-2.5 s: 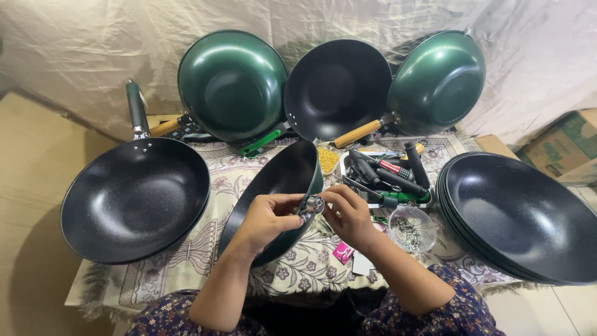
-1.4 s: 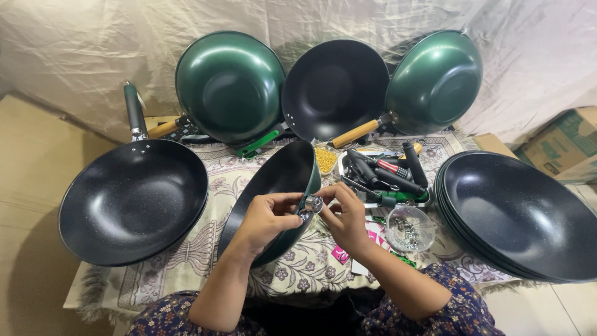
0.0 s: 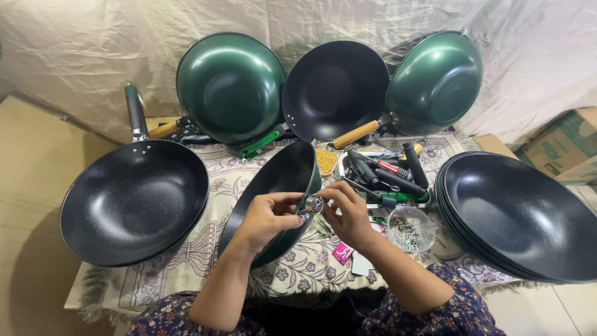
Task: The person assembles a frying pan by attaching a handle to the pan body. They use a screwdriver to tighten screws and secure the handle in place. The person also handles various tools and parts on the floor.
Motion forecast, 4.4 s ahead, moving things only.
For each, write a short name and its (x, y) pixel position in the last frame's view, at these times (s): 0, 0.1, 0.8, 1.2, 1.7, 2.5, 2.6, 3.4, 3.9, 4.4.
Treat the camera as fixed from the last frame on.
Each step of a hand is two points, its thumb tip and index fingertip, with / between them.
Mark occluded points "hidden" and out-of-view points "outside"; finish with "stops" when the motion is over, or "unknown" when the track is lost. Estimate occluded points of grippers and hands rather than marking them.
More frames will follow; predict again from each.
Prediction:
left hand: (301, 223)/(305, 198) (302, 224)/(306, 198) (302, 223)/(306, 200) (304, 224)/(307, 201) (304, 224)/(306, 199) (304, 218)/(304, 188) (305, 219)/(305, 188) (306, 224)/(308, 196) (311, 222)/(313, 198) (313, 223)/(316, 201)
right hand: (320, 198)/(316, 194) (320, 198)/(316, 194) (319, 201)/(314, 195) (318, 200)/(317, 195) (318, 199)/(315, 193) (311, 205)/(310, 200) (310, 205)/(311, 200) (321, 199)/(318, 193) stops

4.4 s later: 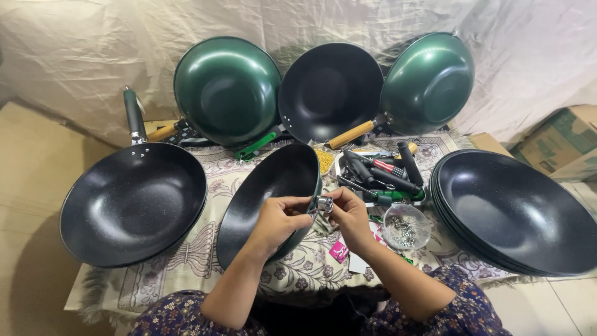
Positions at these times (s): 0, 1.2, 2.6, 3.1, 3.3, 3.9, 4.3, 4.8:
green pan body with black interior and metal handle bracket: (269, 203) (273, 207) (276, 220) (275, 221) (274, 221) (273, 221) (275, 227) (274, 231)
left hand: (311, 223)/(314, 201) (318, 231)/(321, 210) (336, 255)/(339, 230) (336, 254)/(337, 228) (335, 253)/(336, 228) (330, 254)/(331, 237) (335, 272)/(336, 238) (334, 255)/(334, 241)
right hand: (322, 202)/(324, 200) (332, 206)/(323, 206) (339, 216)/(346, 219) (339, 211)/(346, 210) (340, 211)/(348, 208) (337, 230)/(352, 233) (340, 211)/(348, 213) (338, 229)/(336, 196)

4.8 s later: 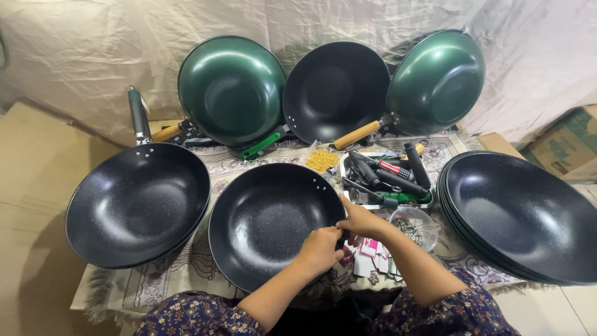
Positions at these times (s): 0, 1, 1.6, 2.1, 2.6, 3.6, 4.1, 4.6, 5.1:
green pan body with black interior and metal handle bracket: (278, 228) (294, 233) (295, 228) (295, 225) (296, 224) (296, 225) (298, 225) stops
screwdriver with stars-and-stripes handle: (391, 168) (391, 168) (391, 168) (391, 168) (388, 165) (387, 162) (391, 152) (335, 178) (295, 187)
left hand: (338, 252)/(338, 239) (239, 200)/(241, 184) (231, 204)/(236, 192) (243, 205)/(237, 187) stops
right hand: (342, 227)/(341, 194) (342, 207)/(337, 184) (349, 202)/(345, 181) (343, 189)/(343, 179) (386, 166)/(386, 157) (378, 166)/(383, 159) (382, 153)/(388, 143) (347, 158)/(333, 164) (301, 200)/(298, 185)

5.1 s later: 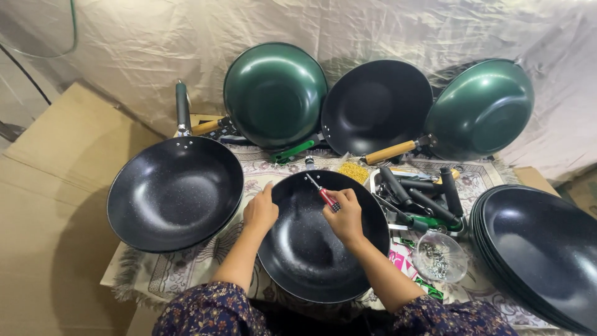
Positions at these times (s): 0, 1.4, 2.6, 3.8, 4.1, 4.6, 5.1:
left hand: (267, 205)/(270, 185) (270, 206)/(281, 178) stops
right hand: (328, 209)/(327, 193) (328, 213)/(330, 200) (319, 214)/(318, 204) (322, 214)/(318, 204) (330, 210)/(327, 201) stops

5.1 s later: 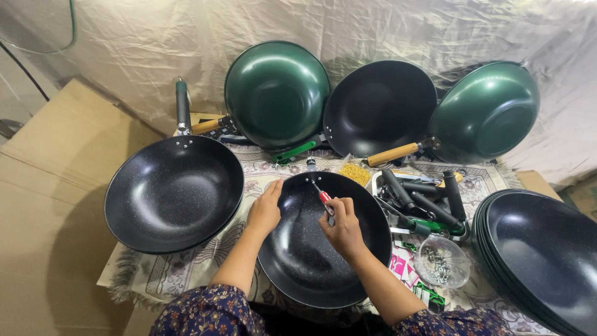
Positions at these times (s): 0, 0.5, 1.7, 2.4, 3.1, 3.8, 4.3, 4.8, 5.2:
right hand: (329, 212)/(328, 202) (317, 215)/(327, 205) (321, 211)/(324, 201) (327, 209)/(334, 196) (328, 207)/(340, 202) (332, 204)/(342, 202) (327, 211)/(326, 199) stops

